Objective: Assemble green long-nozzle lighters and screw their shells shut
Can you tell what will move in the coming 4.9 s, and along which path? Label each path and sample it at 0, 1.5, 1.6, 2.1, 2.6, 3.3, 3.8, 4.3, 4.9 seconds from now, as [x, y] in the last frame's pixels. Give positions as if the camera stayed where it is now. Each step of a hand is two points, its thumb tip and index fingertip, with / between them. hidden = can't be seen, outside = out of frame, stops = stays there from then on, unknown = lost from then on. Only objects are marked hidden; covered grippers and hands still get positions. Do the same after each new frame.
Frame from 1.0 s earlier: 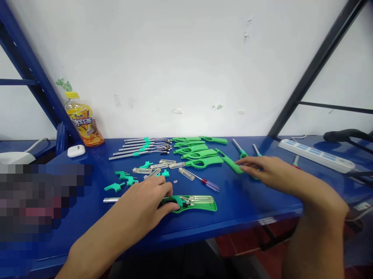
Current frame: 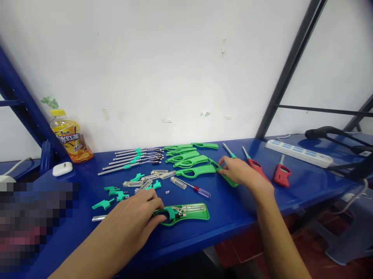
green lighter shell cover: [224, 174] [225, 170] [229, 161] [206, 168] [183, 199] [180, 196] [176, 212] [177, 213] [178, 215]
left hand: [160, 212]/[162, 216] [159, 209]/[167, 219] [159, 209]/[167, 219] [160, 207]/[169, 215] [157, 208]/[170, 214] [144, 199]/[158, 196] [147, 212]/[156, 214] [148, 214]/[158, 215] [148, 215]/[156, 218]
right hand: [221, 171]/[219, 165] [225, 168]/[229, 168] [227, 163]/[231, 162] [205, 171]/[207, 163] [195, 204]/[193, 202] [181, 210]/[176, 192] [183, 232]/[175, 209] [186, 228]/[180, 211] [186, 225]/[182, 211]

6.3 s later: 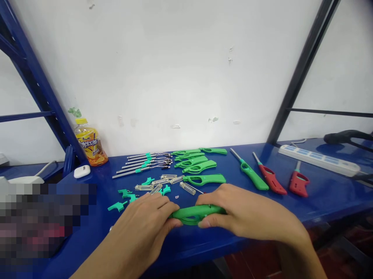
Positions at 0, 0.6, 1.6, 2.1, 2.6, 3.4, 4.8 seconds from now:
green long-nozzle lighter body: [186, 218] [205, 189] [191, 188] [211, 196] [212, 205] [220, 224] [185, 175]
green lighter shell cover: [198, 212] [221, 191] [207, 186] [227, 189] [227, 201] [241, 221] [188, 180]
left hand: [175, 218]/[176, 221] [169, 194]/[171, 169] [167, 190]/[169, 183] [186, 206]/[190, 216] [179, 208]/[187, 203] [189, 226]/[189, 231] [201, 218]/[181, 164]
right hand: [197, 226]/[200, 222] [223, 198]/[220, 198] [220, 188]/[212, 177] [258, 156]/[240, 171] [269, 171]/[252, 190] [287, 182]/[270, 206] [187, 193]/[178, 171]

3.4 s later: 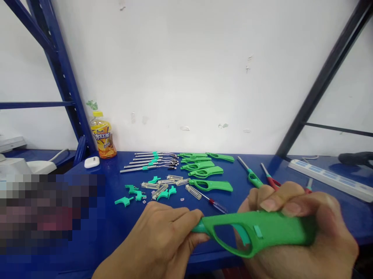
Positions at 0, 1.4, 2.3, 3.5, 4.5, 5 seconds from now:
green long-nozzle lighter body: [236, 232] [197, 177] [187, 180] [191, 182] [192, 179] [192, 179]
green lighter shell cover: [259, 232] [201, 183] [188, 193] [193, 198] stops
left hand: [204, 230]/[200, 235] [217, 223]/[193, 166] [188, 175]/[177, 156] [224, 248]/[192, 165] [209, 212]/[201, 179] [220, 246]/[206, 193]
right hand: [311, 198]/[294, 221] [198, 196]/[190, 173] [187, 209]/[177, 173] [185, 203]/[181, 168] [190, 211]/[172, 181] [189, 210]/[172, 177]

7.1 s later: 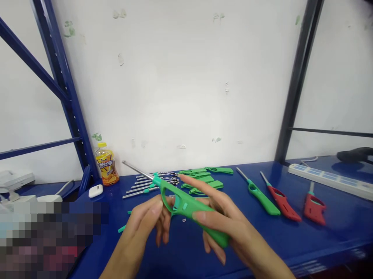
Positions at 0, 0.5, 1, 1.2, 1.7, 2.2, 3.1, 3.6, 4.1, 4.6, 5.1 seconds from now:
green long-nozzle lighter body: [177, 200] [168, 202] [182, 204] [210, 181] [207, 235] [167, 238] [172, 259] [172, 253] stops
green lighter shell cover: [191, 209] [184, 208] [198, 207] [224, 185] [224, 231] [186, 239] hidden hidden hidden hidden hidden
small screwdriver with red and clear handle: [213, 221] [213, 221] [213, 221] [213, 221] [213, 221] [213, 219] [219, 220] [219, 218] [217, 218] [218, 217] [222, 210]
left hand: [163, 196]/[175, 206] [165, 199]/[165, 224] [185, 208]/[180, 235] [191, 224]/[202, 222] [214, 256]/[217, 221] [159, 243]/[178, 236] [160, 274]/[175, 259] [144, 210]/[144, 216] [145, 210]/[146, 215] [146, 212]/[146, 220] [145, 209]/[148, 217]
right hand: [195, 211]/[182, 177] [189, 218]/[179, 224] [205, 196]/[206, 208] [224, 178]/[244, 204] [218, 215]/[235, 245] [225, 232]/[224, 224] [227, 222]/[232, 229] [228, 218]/[236, 227] [225, 220]/[232, 229] [226, 218]/[229, 222] [226, 198]/[229, 203]

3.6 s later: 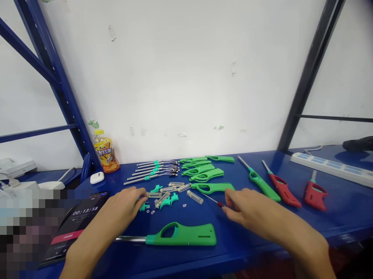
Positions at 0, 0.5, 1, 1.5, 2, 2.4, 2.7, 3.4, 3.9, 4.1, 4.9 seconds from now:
small screwdriver with red and clear handle: [220, 205] [218, 204] [218, 204] [224, 196] [219, 198] [216, 201] [216, 202] [214, 205] [214, 204] [214, 204] [214, 199]
left hand: [144, 197]/[145, 202] [145, 196]/[147, 201] [146, 198]/[147, 205] [145, 196]/[148, 203] [144, 202]/[146, 204] [146, 200]/[146, 207] [145, 195]/[144, 201] [145, 200]/[146, 206] [147, 199]/[148, 206] [147, 198]/[147, 205] [153, 192]/[152, 199]
right hand: [228, 204]/[235, 212] [225, 206]/[231, 214] [226, 204]/[229, 208] [227, 185]/[230, 190] [222, 186]/[224, 192] [219, 189]/[222, 195] [219, 190]/[221, 196] [214, 193]/[218, 199] [216, 192]/[220, 198] [216, 192]/[220, 198] [219, 189]/[220, 194]

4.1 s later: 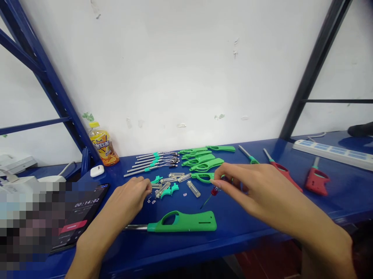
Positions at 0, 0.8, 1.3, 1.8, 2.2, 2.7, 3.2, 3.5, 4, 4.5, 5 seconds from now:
small screwdriver with red and clear handle: [213, 192] [213, 188] [219, 178] [219, 181] [220, 181] [217, 182] [225, 177] [232, 175] [231, 178] [223, 184] [214, 192]
tiny dark screw: hidden hidden hidden [184, 187] [185, 185] [184, 186] [187, 187] [197, 196] [213, 209] [214, 212] hidden
left hand: [146, 189]/[147, 196] [152, 183]/[151, 189] [173, 181]/[177, 183] [185, 182]/[183, 186] [185, 181]/[182, 184] [186, 181]/[182, 186] [190, 184]/[187, 186] [202, 197]/[197, 191] [220, 207]/[214, 190] [219, 212]/[216, 189] [215, 214]/[216, 216]
right hand: [216, 181]/[219, 187] [218, 178]/[220, 182] [239, 174]/[221, 170] [240, 179]/[224, 178] [244, 179]/[230, 180] [236, 181]/[226, 181] [248, 170]/[240, 171] [251, 160]/[240, 157] [237, 159]/[224, 153] [224, 169]/[210, 165] [211, 182]/[202, 181]

